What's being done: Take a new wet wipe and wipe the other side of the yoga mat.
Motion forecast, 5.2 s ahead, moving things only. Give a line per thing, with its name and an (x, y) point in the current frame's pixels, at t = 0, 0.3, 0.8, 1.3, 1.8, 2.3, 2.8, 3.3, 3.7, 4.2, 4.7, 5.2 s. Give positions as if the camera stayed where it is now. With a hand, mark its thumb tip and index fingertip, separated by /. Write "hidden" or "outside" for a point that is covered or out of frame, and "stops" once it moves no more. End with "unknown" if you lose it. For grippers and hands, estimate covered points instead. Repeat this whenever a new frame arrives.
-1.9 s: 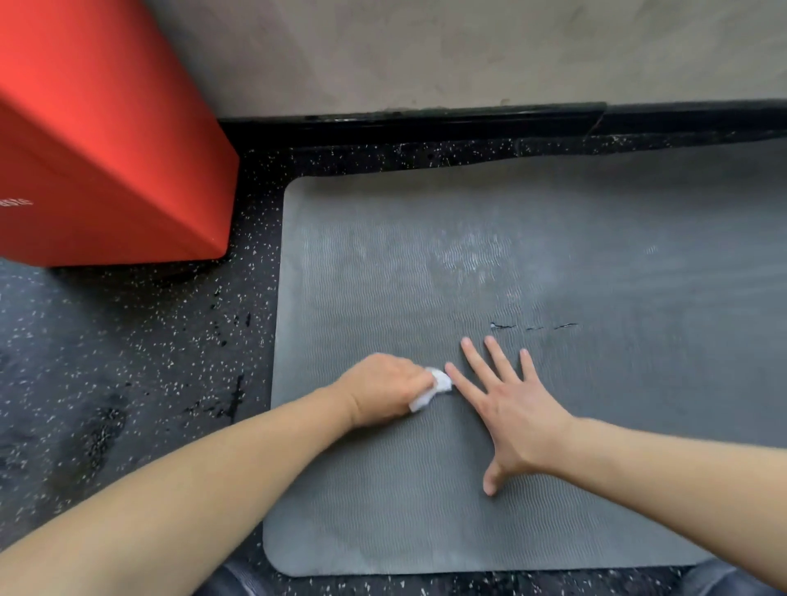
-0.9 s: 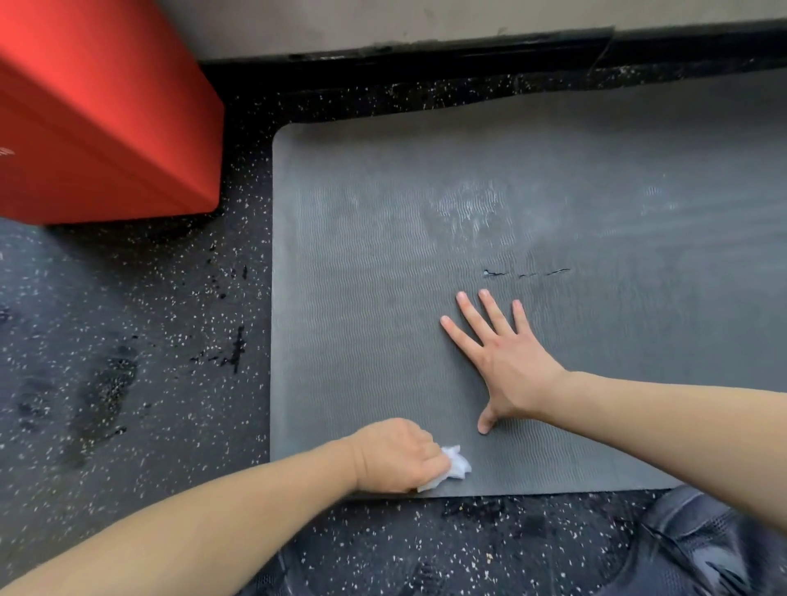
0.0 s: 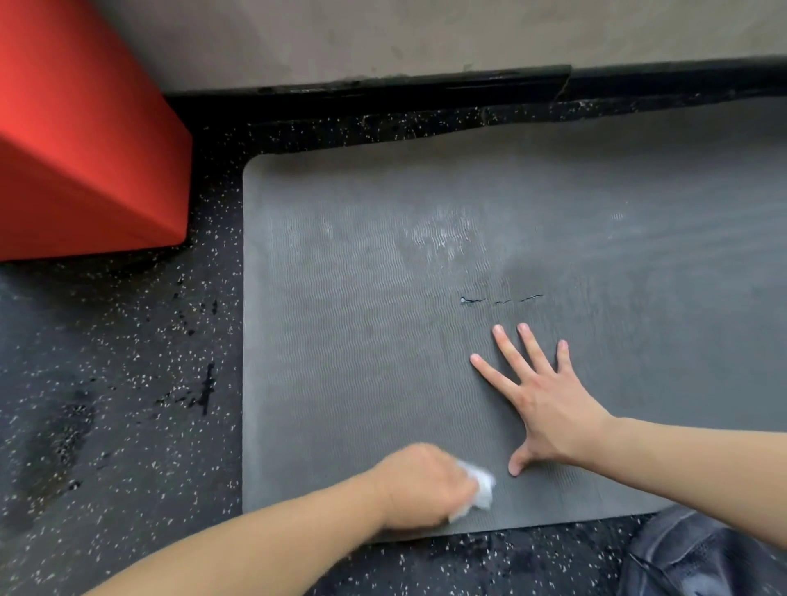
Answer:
white wet wipe: (476, 489) (460, 412) (464, 386) (423, 276) (448, 271) (403, 183) (429, 171) (430, 154) (454, 193) (456, 234) (477, 270) (484, 319)
left hand: (461, 486)/(446, 488) (454, 425)/(442, 421) (457, 389)/(442, 386) (421, 277)/(407, 283) (448, 269)/(436, 268) (396, 190)/(391, 182) (429, 169)/(420, 167) (430, 153)/(420, 154) (450, 194)/(442, 192) (451, 232)/(440, 230) (478, 268)/(464, 271) (479, 315)/(469, 315)
right hand: (506, 474)/(479, 347) (506, 474)/(480, 347) (488, 347)/(462, 232) (490, 347)/(461, 235) (482, 326)/(458, 225) (478, 265)/(459, 161) (479, 263)/(460, 159) (511, 262)/(489, 155) (510, 263)/(489, 156) (520, 317)/(493, 208) (519, 315)/(496, 209) (526, 378)/(492, 263)

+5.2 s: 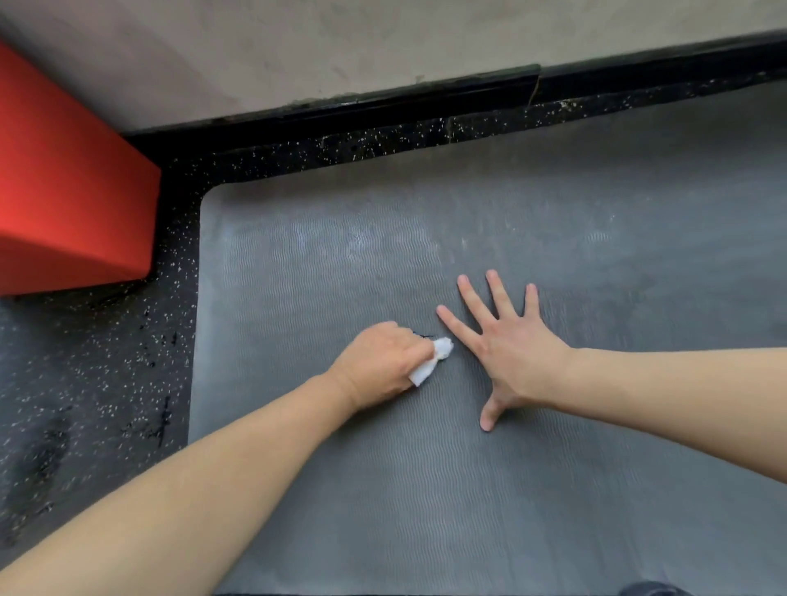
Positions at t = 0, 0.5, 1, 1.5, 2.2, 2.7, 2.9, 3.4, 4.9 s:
white wet wipe: (432, 360) (414, 374) (460, 493) (457, 523) (492, 474) (490, 400) (466, 334) (479, 300) (442, 215)
left hand: (427, 355)/(414, 356) (415, 373)/(405, 379) (443, 485)/(436, 489) (449, 527)/(449, 535) (484, 479)/(484, 484) (477, 396)/(474, 398) (461, 335)/(454, 341) (468, 293)/(458, 299) (431, 229)/(436, 216)
right hand: (476, 427)/(443, 297) (484, 471)/(463, 340) (526, 540)/(484, 390) (544, 544)/(484, 404) (540, 453)/(476, 321) (511, 397)/(485, 274) (512, 367)/(493, 240) (513, 363)/(496, 237) (508, 283)/(506, 183)

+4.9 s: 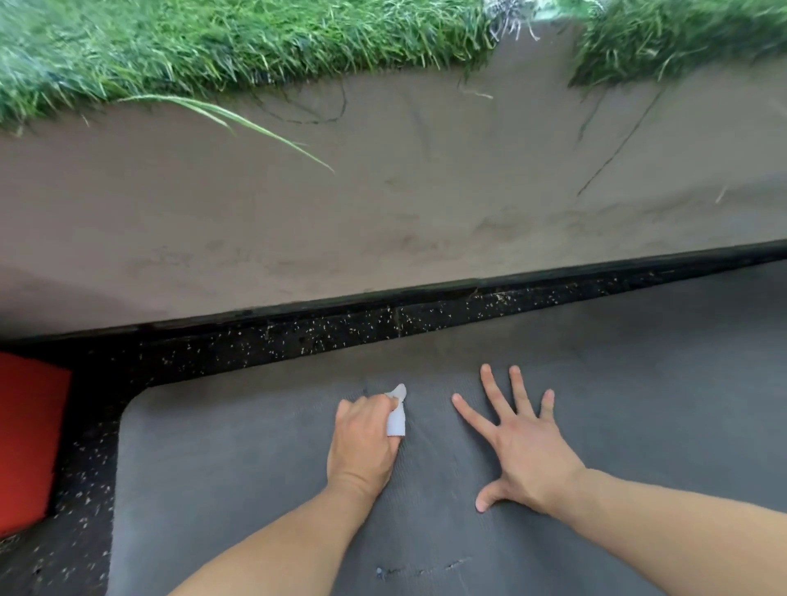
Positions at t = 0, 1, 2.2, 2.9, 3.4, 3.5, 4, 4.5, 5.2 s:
white wet wipe: (397, 412) (442, 431) (430, 403) (440, 464) outside outside outside outside outside
left hand: (388, 426)/(392, 416) (440, 432)/(428, 428) (423, 408)/(415, 402) (430, 469)/(424, 469) outside outside outside outside outside
right hand: (472, 505)/(458, 389) (488, 559)/(489, 419) outside/(539, 449) outside/(539, 449) outside/(540, 559) outside/(546, 579) outside/(545, 574) outside/(546, 573) outside

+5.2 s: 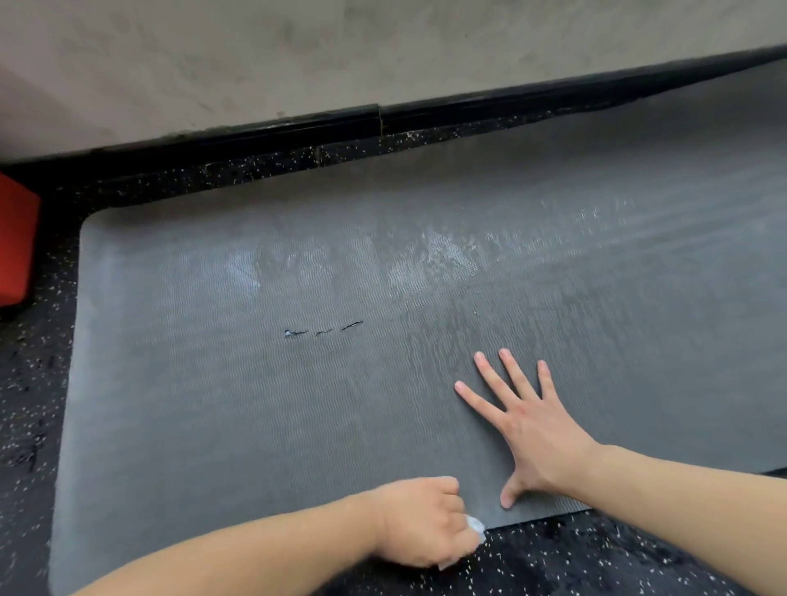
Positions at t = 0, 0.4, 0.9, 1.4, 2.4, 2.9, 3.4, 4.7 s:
white wet wipe: (470, 536) (458, 490) (396, 329) (418, 322) (374, 217) (381, 190) (404, 188) (396, 209)
left hand: (448, 541)/(449, 534) (441, 481)/(446, 479) (394, 324)/(382, 331) (411, 325)/(406, 322) (366, 216)/(359, 219) (378, 199)/(372, 194) (394, 194)/(391, 188) (394, 217)/(389, 214)
right hand: (499, 507)/(466, 373) (499, 505)/(466, 372) (477, 467)/(456, 357) (460, 381)/(434, 265) (446, 322)/(432, 219) (447, 320)/(433, 216) (474, 272)/(468, 173) (522, 305)/(475, 206)

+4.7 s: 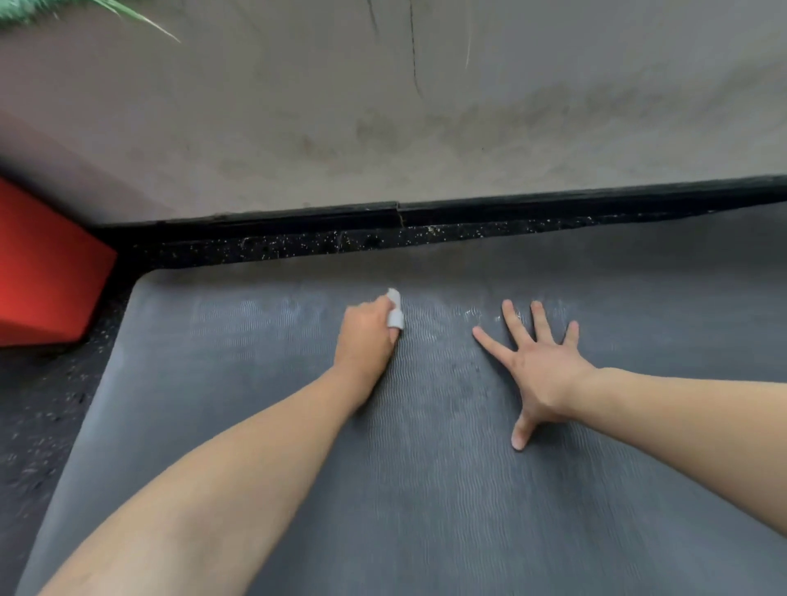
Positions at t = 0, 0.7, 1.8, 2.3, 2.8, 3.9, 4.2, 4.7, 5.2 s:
white wet wipe: (395, 310) (380, 344) (484, 559) (435, 526) outside (491, 486) (545, 509) (502, 402) (452, 324)
left hand: (390, 318)/(388, 314) (373, 350)/(370, 350) (471, 545)/(467, 546) (426, 530)/(428, 524) outside (486, 483)/(479, 491) (530, 502)/(522, 507) (496, 407)/(490, 402) (447, 333)/(441, 330)
right hand: (511, 452)/(477, 321) (510, 457)/(475, 323) (546, 558)/(484, 397) outside/(482, 499) outside/(481, 496) (576, 536)/(530, 378) (558, 490)/(524, 371) (536, 435)/(510, 307) (563, 390)/(516, 275)

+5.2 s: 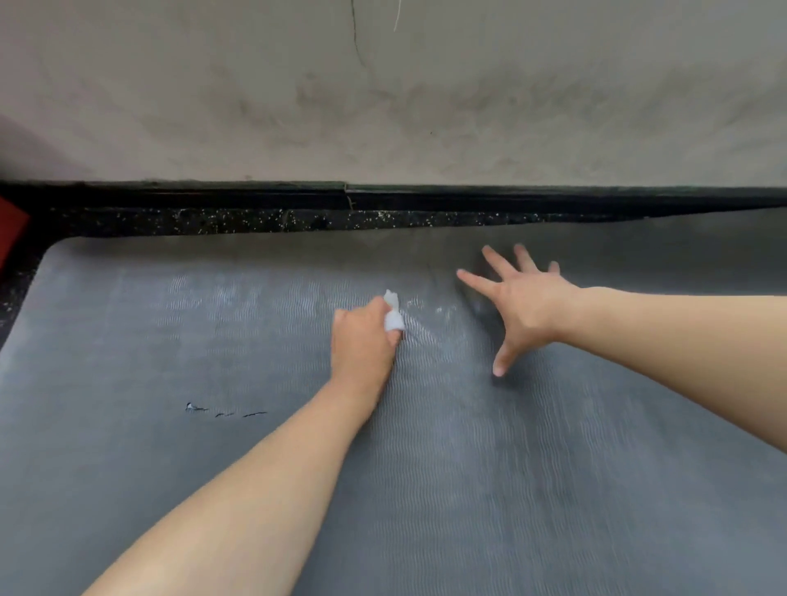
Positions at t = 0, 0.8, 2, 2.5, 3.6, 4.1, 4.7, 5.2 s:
white wet wipe: (392, 312) (388, 253) (422, 211) (424, 221) (449, 275) (447, 291) (499, 420) (481, 418)
left hand: (386, 322)/(381, 318) (382, 260)/(378, 257) (420, 209)/(418, 228) (419, 227)/(418, 219) (443, 284)/(437, 278) (441, 292)/(436, 290) (497, 426)/(490, 424) (474, 424)/(464, 419)
right hand: (492, 382)/(458, 266) (495, 382)/(466, 267) (545, 354)/(518, 245) (543, 352)/(517, 246) (517, 420)/(532, 292) (515, 420)/(531, 294) (555, 553)/(521, 385) (552, 550)/(523, 384)

